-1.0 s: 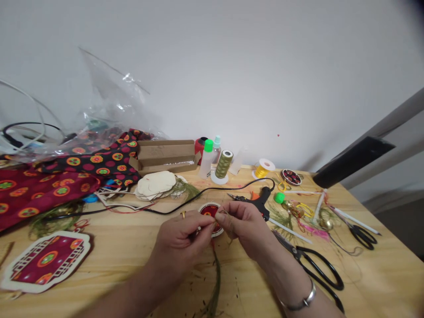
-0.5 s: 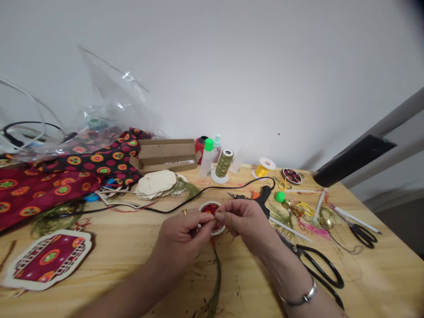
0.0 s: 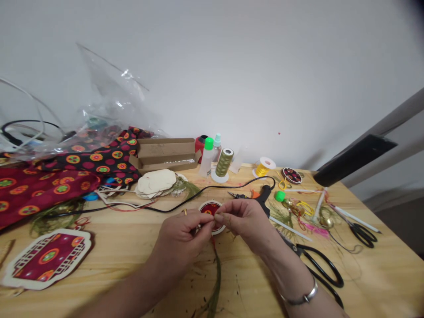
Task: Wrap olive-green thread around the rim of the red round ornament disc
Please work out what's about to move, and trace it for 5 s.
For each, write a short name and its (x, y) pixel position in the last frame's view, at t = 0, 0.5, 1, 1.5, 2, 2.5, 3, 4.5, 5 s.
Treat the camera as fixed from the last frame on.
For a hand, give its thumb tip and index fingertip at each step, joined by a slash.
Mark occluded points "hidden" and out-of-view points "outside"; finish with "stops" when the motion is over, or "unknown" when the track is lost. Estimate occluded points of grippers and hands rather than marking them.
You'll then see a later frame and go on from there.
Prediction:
olive-green thread strand: (217, 219) (218, 220) (218, 221) (218, 220) (221, 220) (223, 220) (219, 217) (209, 202) (214, 213)
left hand: (212, 223)/(220, 223) (216, 221)/(222, 223) (211, 224)/(220, 225) (220, 221)/(222, 226) (221, 221)/(222, 227) (221, 226)/(222, 231) (220, 225)/(222, 228) (207, 209)/(206, 216) (213, 216)/(214, 224)
right hand: (214, 217)/(216, 218) (216, 218)/(216, 219) (212, 222)/(216, 220) (216, 219)/(218, 217) (218, 219)/(218, 219) (219, 214)/(221, 218) (216, 211)/(217, 216) (222, 204)/(221, 200) (209, 222)/(206, 216)

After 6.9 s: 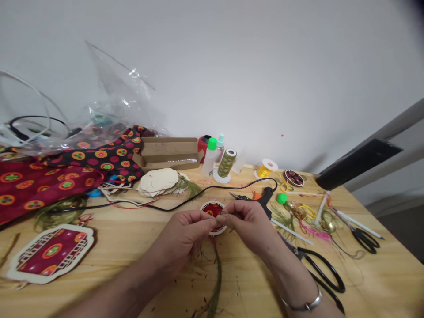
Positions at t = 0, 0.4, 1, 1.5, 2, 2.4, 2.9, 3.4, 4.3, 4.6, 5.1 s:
olive-green thread strand: (219, 219) (221, 215) (225, 210) (231, 212) (229, 211) (232, 205) (226, 215) (224, 216) (219, 219) (218, 215) (211, 213)
left hand: (222, 219)/(221, 229) (218, 216)/(220, 226) (219, 217)/(220, 219) (218, 233)/(228, 229) (214, 235)/(225, 226) (204, 217)/(211, 224) (214, 231)/(219, 202) (217, 221)/(224, 208) (219, 219)/(218, 223) (216, 214)/(216, 218) (213, 208)/(215, 210)
right hand: (217, 217)/(221, 222) (222, 210)/(225, 219) (224, 208)/(227, 215) (226, 202)/(231, 214) (225, 203)/(229, 215) (229, 201)/(234, 212) (215, 213)/(224, 224) (214, 213)/(221, 222) (216, 215)/(220, 221) (223, 215)/(214, 220) (215, 225)/(209, 234)

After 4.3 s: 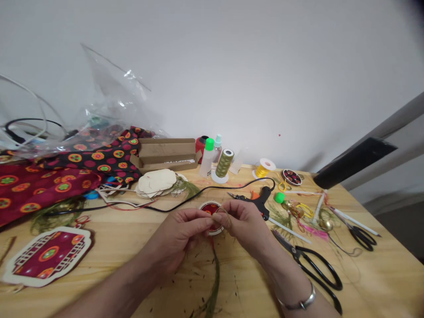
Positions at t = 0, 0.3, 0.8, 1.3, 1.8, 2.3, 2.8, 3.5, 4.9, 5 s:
olive-green thread strand: (217, 219) (216, 215) (208, 214) (203, 213) (213, 219) (219, 218) (220, 218) (219, 214) (218, 219) (217, 219)
left hand: (216, 219)/(216, 223) (213, 215)/(214, 219) (210, 209)/(212, 210) (207, 210)/(206, 215) (217, 218)/(219, 225) (222, 223)/(224, 227) (222, 223)/(223, 227) (219, 217)/(222, 219) (220, 222)/(221, 225) (219, 222)/(220, 226)
right hand: (213, 215)/(217, 221) (220, 216)/(211, 221) (212, 226)/(207, 234) (209, 239)/(208, 248) (216, 215)/(217, 219) (216, 210)/(219, 217) (218, 212)/(220, 216) (218, 211)/(220, 214) (215, 212)/(220, 220) (215, 212)/(219, 220)

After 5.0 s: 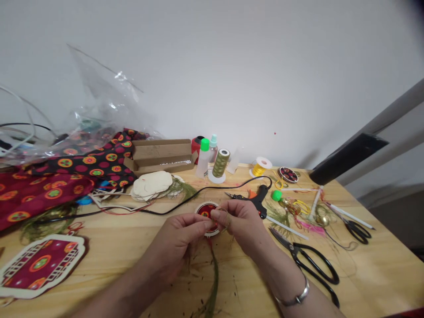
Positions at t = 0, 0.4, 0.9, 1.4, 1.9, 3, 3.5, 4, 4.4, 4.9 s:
olive-green thread strand: (213, 220) (211, 218) (214, 213) (220, 209) (221, 217) (222, 215) (215, 218) (212, 218) stops
left hand: (215, 223)/(217, 227) (212, 219)/(216, 223) (209, 216)/(214, 230) (208, 214)/(211, 216) (218, 227)/(222, 232) (195, 208)/(199, 193) (214, 225)/(221, 212) (212, 218)/(215, 218) (212, 222)/(214, 222) (214, 223)/(217, 223)
right hand: (211, 213)/(215, 221) (210, 214)/(210, 216) (211, 211)/(215, 221) (220, 206)/(220, 213) (216, 209)/(219, 216) (211, 212)/(219, 218) (210, 216)/(214, 221) stops

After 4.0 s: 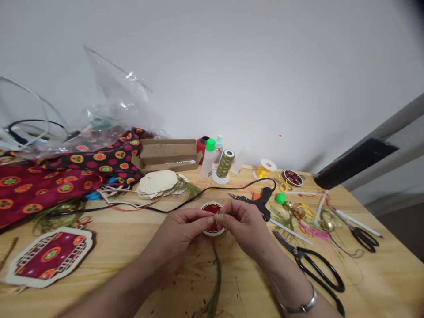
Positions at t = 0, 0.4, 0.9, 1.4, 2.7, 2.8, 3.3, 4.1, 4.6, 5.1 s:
olive-green thread strand: (217, 217) (218, 218) (218, 220) (217, 220) (210, 207) (209, 208) (208, 208) (217, 218) stops
left hand: (217, 218)/(220, 218) (217, 221)/(219, 222) (219, 223)/(222, 223) (217, 223)/(219, 225) (210, 209)/(210, 209) (210, 210)/(209, 209) (209, 208)/(206, 213) (217, 217)/(219, 221) (218, 221)/(222, 222) (217, 216)/(219, 226)
right hand: (216, 217)/(221, 222) (215, 218)/(220, 221) (215, 217)/(221, 221) (215, 215)/(220, 220) (215, 219)/(212, 227) (211, 225)/(208, 235) (214, 233)/(214, 243) (212, 215)/(209, 215) (215, 214)/(213, 216) (217, 212)/(216, 215)

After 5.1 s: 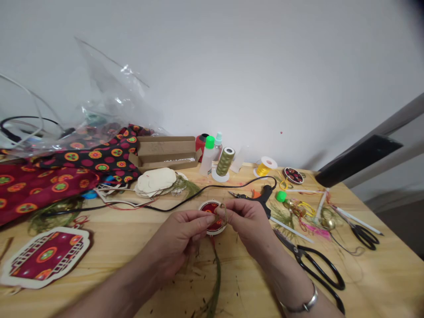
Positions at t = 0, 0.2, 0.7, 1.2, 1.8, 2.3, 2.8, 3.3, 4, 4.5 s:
olive-green thread strand: (219, 215) (219, 215) (219, 215) (220, 216) (217, 216) (217, 215) (217, 215) (219, 208) (226, 212) (229, 211)
left hand: (217, 215)/(219, 225) (218, 217)/(221, 225) (216, 218)/(220, 225) (218, 220)/(221, 222) (217, 217)/(220, 222) (217, 216)/(221, 220) (216, 215)/(220, 219) (212, 210)/(217, 207) (221, 230)/(225, 233) (202, 209)/(205, 211)
right hand: (217, 211)/(216, 214) (217, 211)/(216, 214) (217, 211)/(218, 215) (217, 212)/(215, 215) (215, 215)/(218, 218) (218, 213)/(217, 218) (215, 213)/(216, 217) (219, 207)/(220, 215) (221, 203)/(225, 214) (216, 207)/(223, 217)

